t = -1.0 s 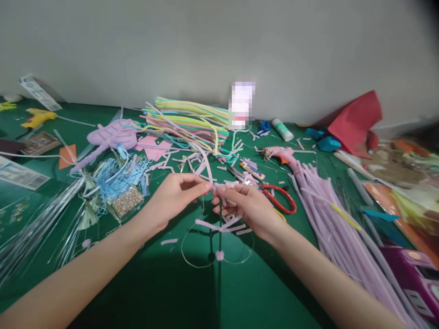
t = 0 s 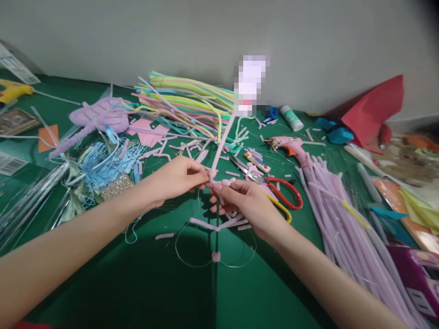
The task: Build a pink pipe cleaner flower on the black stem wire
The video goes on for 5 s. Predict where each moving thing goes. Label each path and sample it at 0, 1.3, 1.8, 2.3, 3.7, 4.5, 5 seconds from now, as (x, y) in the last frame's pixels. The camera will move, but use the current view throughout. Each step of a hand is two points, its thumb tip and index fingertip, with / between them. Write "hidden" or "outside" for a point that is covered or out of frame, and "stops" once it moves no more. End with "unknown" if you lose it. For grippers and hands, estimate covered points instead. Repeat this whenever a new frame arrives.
wire loop frame on stem with pink wrapping: (217, 228) (212, 227) (211, 227) (211, 228) (213, 229) (215, 225) (207, 229)
scissors with red and yellow handles: (266, 184) (262, 188) (306, 200) (253, 214) (238, 200) (243, 203) (266, 188)
pink pipe cleaner: (224, 142) (256, 154) (242, 153) (247, 153) (254, 145) (222, 159) (222, 159)
left hand: (214, 176)/(207, 189) (214, 185)/(216, 181) (208, 184)/(212, 184) (208, 187)/(211, 187) (210, 192)/(214, 189) (211, 191)/(213, 183) (207, 185)/(210, 190)
right hand: (210, 184)/(210, 194) (271, 196)/(270, 179) (284, 209)/(305, 183) (244, 216)/(255, 197) (235, 198)/(243, 191) (232, 207)/(249, 195) (255, 195)/(274, 176)

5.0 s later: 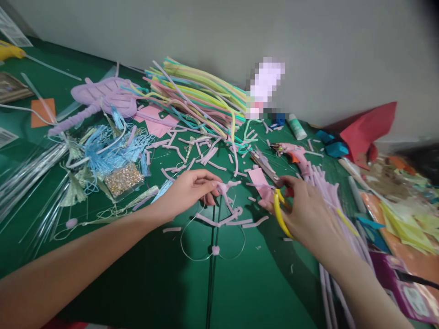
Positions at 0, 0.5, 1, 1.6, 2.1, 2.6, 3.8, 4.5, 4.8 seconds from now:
wire loop frame on stem with pink wrapping: (217, 225) (214, 226) (219, 224) (214, 220) (214, 221) (211, 216) (220, 220) stops
scissors with red and yellow handles: (277, 190) (287, 190) stops
pink pipe cleaner: (235, 157) (235, 157) (269, 149) (271, 186) (252, 187) (239, 191) (227, 198) (229, 204) (228, 203)
left hand: (220, 182)/(221, 187) (222, 184)/(218, 187) (220, 181)/(217, 185) (209, 196)/(207, 193) (212, 200)/(207, 195) (208, 187)/(206, 191) (225, 200)/(222, 204) (224, 206)/(223, 211) (221, 201)/(221, 206)
right hand: (263, 196)/(281, 179) (253, 164)/(255, 166) (256, 161)/(256, 167) (250, 183)/(250, 195) (232, 186)/(238, 206) (237, 191)/(233, 194) (224, 206)/(223, 204) (229, 205)/(227, 209) (226, 207)/(225, 206)

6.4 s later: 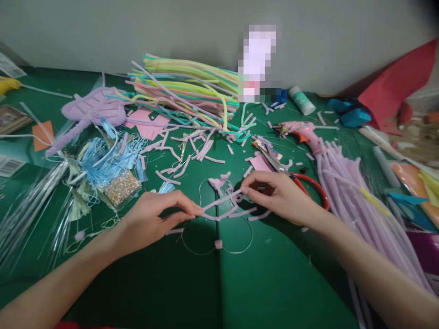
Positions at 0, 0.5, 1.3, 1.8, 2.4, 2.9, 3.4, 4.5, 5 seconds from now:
wire loop frame on stem with pink wrapping: (217, 218) (217, 218) (217, 218) (217, 218) (212, 217) (207, 222) (207, 222) (225, 220) (231, 219)
pink pipe cleaner: (221, 201) (221, 200) (220, 201) (219, 197) (199, 206) (197, 209) (197, 211) (215, 208) (220, 206)
left hand: (192, 215)/(195, 217) (203, 207)/(209, 198) (208, 196)/(210, 205) (210, 194)/(209, 199) (207, 185)/(210, 175) (209, 185)/(208, 177) (211, 184)/(209, 175) (211, 185)/(204, 180) (208, 209)/(205, 211)
right hand: (242, 191)/(243, 196) (245, 203)/(239, 189) (230, 195)/(229, 202) (231, 194)/(229, 198) (228, 191)/(216, 193) (223, 201)/(215, 204) (215, 202)/(222, 174) (215, 195)/(224, 187) (226, 187)/(231, 183)

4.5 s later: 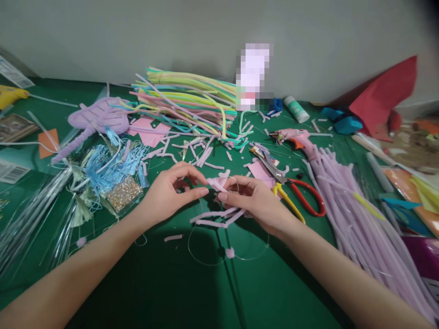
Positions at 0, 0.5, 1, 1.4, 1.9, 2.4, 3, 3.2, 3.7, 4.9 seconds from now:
wire loop frame on stem with pink wrapping: (225, 225) (230, 223) (224, 223) (223, 223) (221, 224) (219, 229) stops
pink pipe cleaner: (215, 214) (220, 211) (211, 200) (212, 194) stops
left hand: (212, 191)/(204, 186) (208, 214)/(206, 216) (203, 192)/(200, 201) (206, 183)/(205, 197) (216, 189)/(215, 178) (217, 201)/(218, 173) (216, 194)/(221, 176) (213, 196)/(216, 178) (210, 196)/(209, 197) (214, 195)/(216, 183)
right hand: (215, 201)/(224, 193) (226, 193)/(230, 189) (222, 207)/(224, 193) (222, 204)/(220, 168) (223, 200)/(220, 163) (224, 198)/(213, 170) (229, 196)/(224, 159) (242, 183)/(234, 173) (223, 194)/(221, 198) (229, 184)/(229, 187)

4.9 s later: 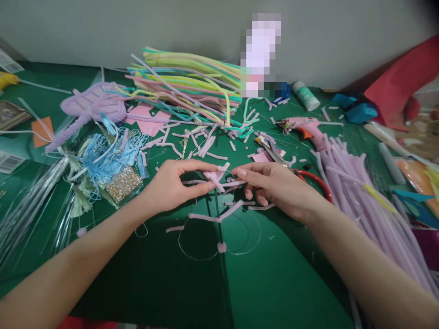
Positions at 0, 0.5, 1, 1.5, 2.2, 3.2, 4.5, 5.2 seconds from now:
pink pipe cleaner: (217, 185) (224, 182) (227, 170) (226, 177) (216, 184) (212, 186) (204, 187) (215, 187)
left hand: (217, 185)/(219, 173) (218, 184)/(222, 174) (227, 175)/(221, 168) (228, 180)/(223, 172) (237, 179)/(226, 179) (239, 182)/(232, 183) (222, 181)/(230, 180) (221, 189)/(219, 184)
right hand: (233, 173)/(232, 177) (233, 169)/(234, 159) (235, 164)/(232, 164) (222, 180)/(229, 172) (227, 174)/(235, 168) (234, 160)/(232, 171) (229, 174)/(226, 175) (218, 190)/(223, 174)

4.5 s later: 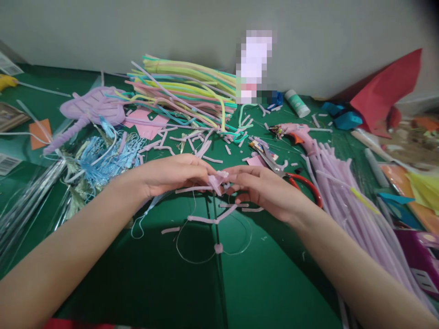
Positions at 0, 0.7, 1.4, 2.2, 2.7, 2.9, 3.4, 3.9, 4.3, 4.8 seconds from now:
pink pipe cleaner: (199, 189) (210, 190) (204, 181) (202, 171) (203, 173) (202, 172) (213, 170) (207, 169) (209, 182) (211, 184)
left hand: (216, 184)/(224, 183) (215, 192)/(214, 187) (201, 174)/(192, 182) (197, 162)/(193, 175) (202, 162)/(204, 162) (202, 161)/(205, 157) (213, 167)/(210, 172) (205, 164)/(193, 175) (214, 179)/(195, 186) (214, 177)/(200, 186)
right hand: (223, 177)/(221, 178) (212, 192)/(218, 177) (208, 191)/(216, 184) (202, 181)/(208, 179) (202, 182)/(208, 182) (203, 186)/(208, 183) (206, 185)/(207, 183) (207, 190)/(205, 173) (213, 181)/(207, 179) (211, 183)/(205, 178)

